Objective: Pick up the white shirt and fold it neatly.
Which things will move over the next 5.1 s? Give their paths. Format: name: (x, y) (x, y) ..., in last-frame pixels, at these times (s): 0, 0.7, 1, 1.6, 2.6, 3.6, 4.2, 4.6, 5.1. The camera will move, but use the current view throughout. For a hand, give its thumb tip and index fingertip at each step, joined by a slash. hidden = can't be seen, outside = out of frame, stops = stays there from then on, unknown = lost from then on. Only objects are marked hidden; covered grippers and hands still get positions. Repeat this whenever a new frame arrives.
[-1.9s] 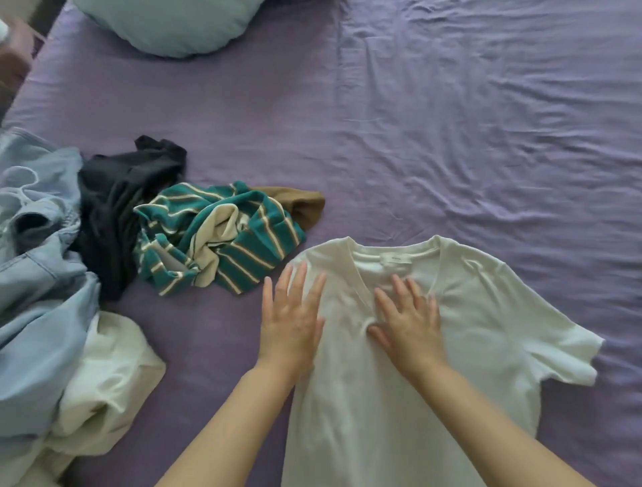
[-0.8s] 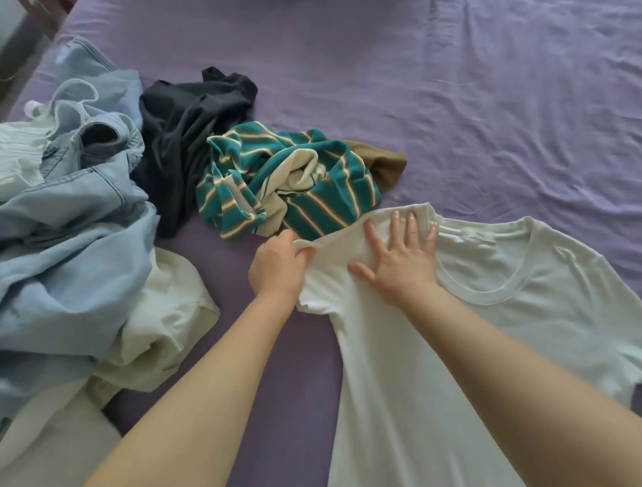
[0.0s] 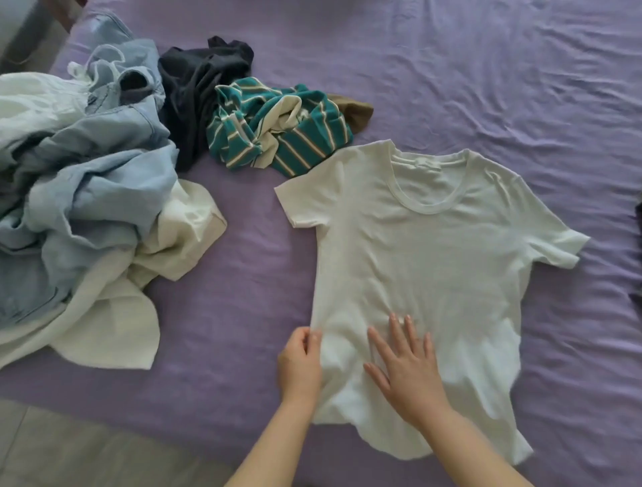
white T-shirt: (419, 291) (419, 307) (416, 309) (422, 317) (418, 306) (405, 313) (425, 275) (437, 273) (456, 255)
left hand: (315, 330)/(318, 337) (290, 405)/(282, 410) (358, 403)/(363, 385) (421, 432)/(435, 404) (394, 452)/(405, 427) (489, 263)/(497, 248) (532, 194)/(547, 187) (569, 227)/(568, 227) (601, 199)/(598, 202)
right hand: (366, 360)/(370, 326) (353, 420)/(354, 386) (462, 417)/(457, 387) (510, 432)/(529, 425) outside/(434, 467) (545, 262)/(560, 262) (557, 235)/(577, 246) (567, 246)/(571, 238) (565, 241)/(590, 235)

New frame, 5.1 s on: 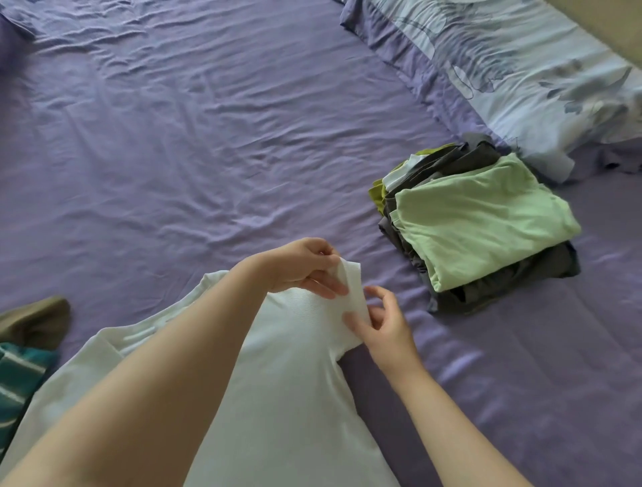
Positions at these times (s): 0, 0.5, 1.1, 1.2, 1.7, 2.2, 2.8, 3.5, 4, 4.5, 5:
white T-shirt: (241, 447) (247, 467) outside outside outside outside outside outside outside outside outside
left hand: (340, 260)/(340, 265) (328, 268)/(322, 261) (238, 343)/(255, 317) (253, 329)/(261, 315) (288, 365)/(283, 321) (190, 419)/(182, 380) outside (132, 450)/(108, 410) outside outside outside
right hand: (343, 317)/(358, 296) (332, 332)/(346, 314) (325, 389)/(311, 374) (323, 388)/(309, 378) (300, 384)/(312, 378) (249, 423)/(249, 371) (78, 483)/(71, 422) (163, 476)/(155, 423) outside outside outside

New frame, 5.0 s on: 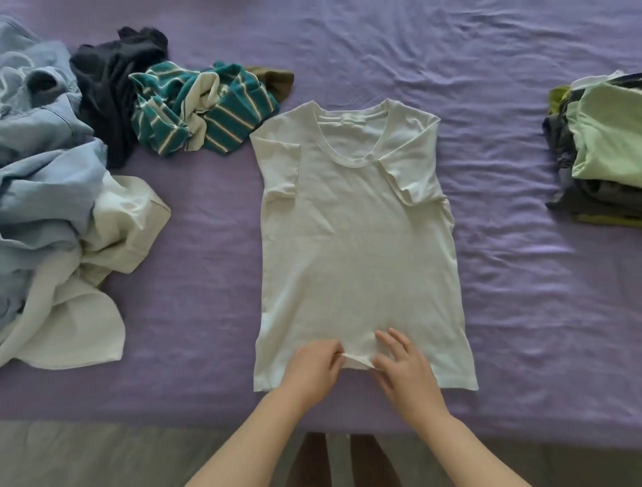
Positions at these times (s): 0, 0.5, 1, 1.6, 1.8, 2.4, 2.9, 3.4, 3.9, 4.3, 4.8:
white T-shirt: (358, 249) (357, 228) (359, 194) (356, 162) (358, 165) (358, 175) (338, 135) (295, 153) (297, 168) (336, 147) (625, 90)
left hand: (341, 351)/(339, 354) (332, 262)/(306, 274) (307, 165)/(277, 175) (295, 94)/(278, 102) (315, 113)/(315, 103) (362, 141)/(355, 109) (363, 99)/(383, 101) (237, 132)/(273, 143) (283, 153)/(273, 168) (298, 110)/(311, 128) (567, 72)/(558, 78)
right hand: (377, 389)/(377, 376) (398, 258)/(408, 269) (414, 160)/(427, 170) (412, 94)/(422, 97) (397, 113)/(399, 96) (415, 146)/(442, 117) (367, 137)/(377, 89) (270, 162)/(265, 126) (325, 169)/(346, 160) (362, 135)/(356, 130) outside

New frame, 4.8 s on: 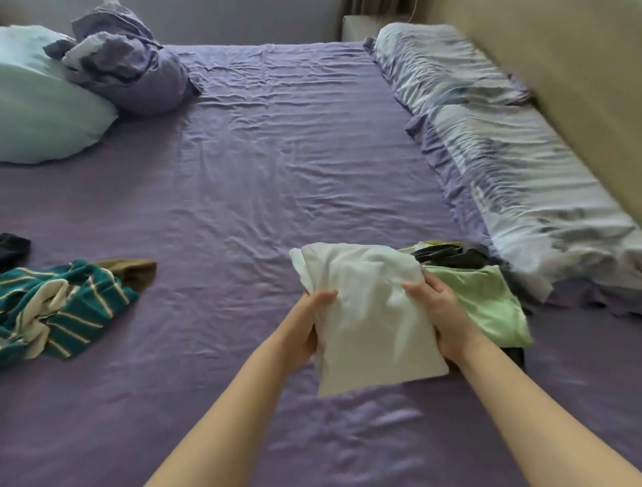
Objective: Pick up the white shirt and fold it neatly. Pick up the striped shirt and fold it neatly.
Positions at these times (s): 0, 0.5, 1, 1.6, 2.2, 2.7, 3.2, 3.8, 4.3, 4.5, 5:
white T-shirt: (371, 316) (512, 292) (509, 298) hidden hidden hidden hidden hidden hidden hidden hidden
green striped polo shirt: (58, 306) (58, 306) (58, 306) (58, 306) (58, 306) (70, 304) outside hidden hidden hidden hidden
left hand: (337, 294)/(343, 286) (448, 324)/(412, 275) (377, 338)/(365, 317) (168, 422)/(169, 419) outside outside outside unknown
right hand: (399, 285)/(391, 269) (485, 308)/(491, 288) (428, 327)/(424, 300) (214, 406)/(221, 381) (39, 361)/(53, 341) (44, 325)/(72, 299) outside unknown

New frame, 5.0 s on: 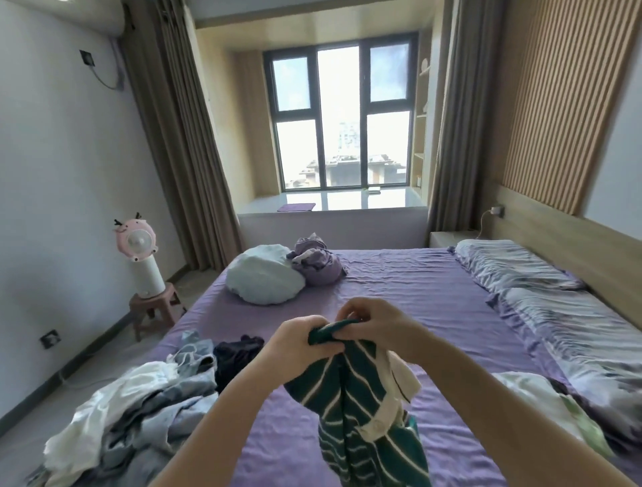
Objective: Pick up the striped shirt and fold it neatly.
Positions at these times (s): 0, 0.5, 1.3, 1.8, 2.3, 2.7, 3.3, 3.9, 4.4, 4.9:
green striped polo shirt: (361, 412) (341, 405) (351, 396) (340, 388) (348, 410) (370, 415) (365, 472) (379, 455) (367, 474) (336, 486)
left hand: (340, 343)/(337, 328) (330, 356)/(329, 345) (359, 314)/(360, 316) (332, 296)/(337, 299) (337, 329)/(342, 320) (362, 325)/(367, 326) (313, 414)/(288, 379) (319, 408)/(322, 411) (315, 374)/(317, 379) (304, 411)/(302, 423)
right hand: (331, 330)/(334, 325) (340, 330)/(350, 329) (380, 337)/(369, 337) (372, 338)/(377, 341) (367, 299)/(370, 309) (385, 388)/(385, 372) (436, 365)/(430, 363) (450, 379)/(456, 384) (429, 387)/(426, 387) (378, 431)/(377, 432)

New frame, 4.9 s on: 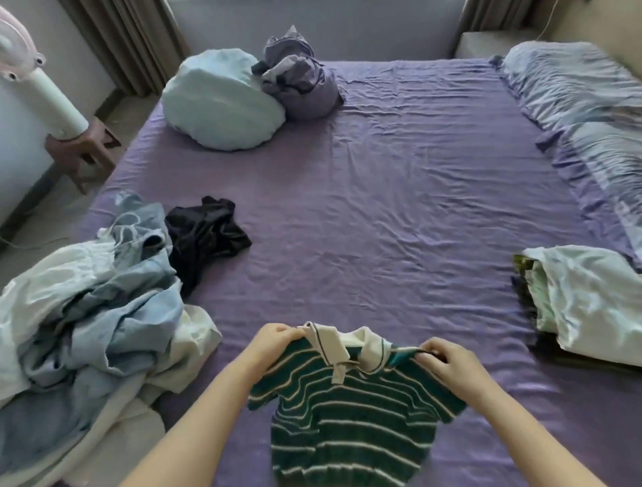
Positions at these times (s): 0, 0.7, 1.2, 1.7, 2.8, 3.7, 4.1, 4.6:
green striped polo shirt: (353, 417) (352, 359) (354, 350) (353, 345) (349, 341) (357, 353) (354, 366) (350, 371)
left hand: (304, 329)/(303, 346) (318, 276)/(320, 279) (342, 267)/(342, 273) (343, 257)/(343, 264) (318, 281)/(314, 272) (369, 287)/(370, 283) (343, 294)/(342, 283) (339, 408)/(344, 389)
right hand: (414, 356)/(414, 358) (413, 287)/(414, 288) (379, 271)/(383, 276) (376, 269)/(376, 267) (350, 289)/(349, 272) (420, 302)/(432, 287) (432, 337)/(419, 311) (375, 448)/(372, 411)

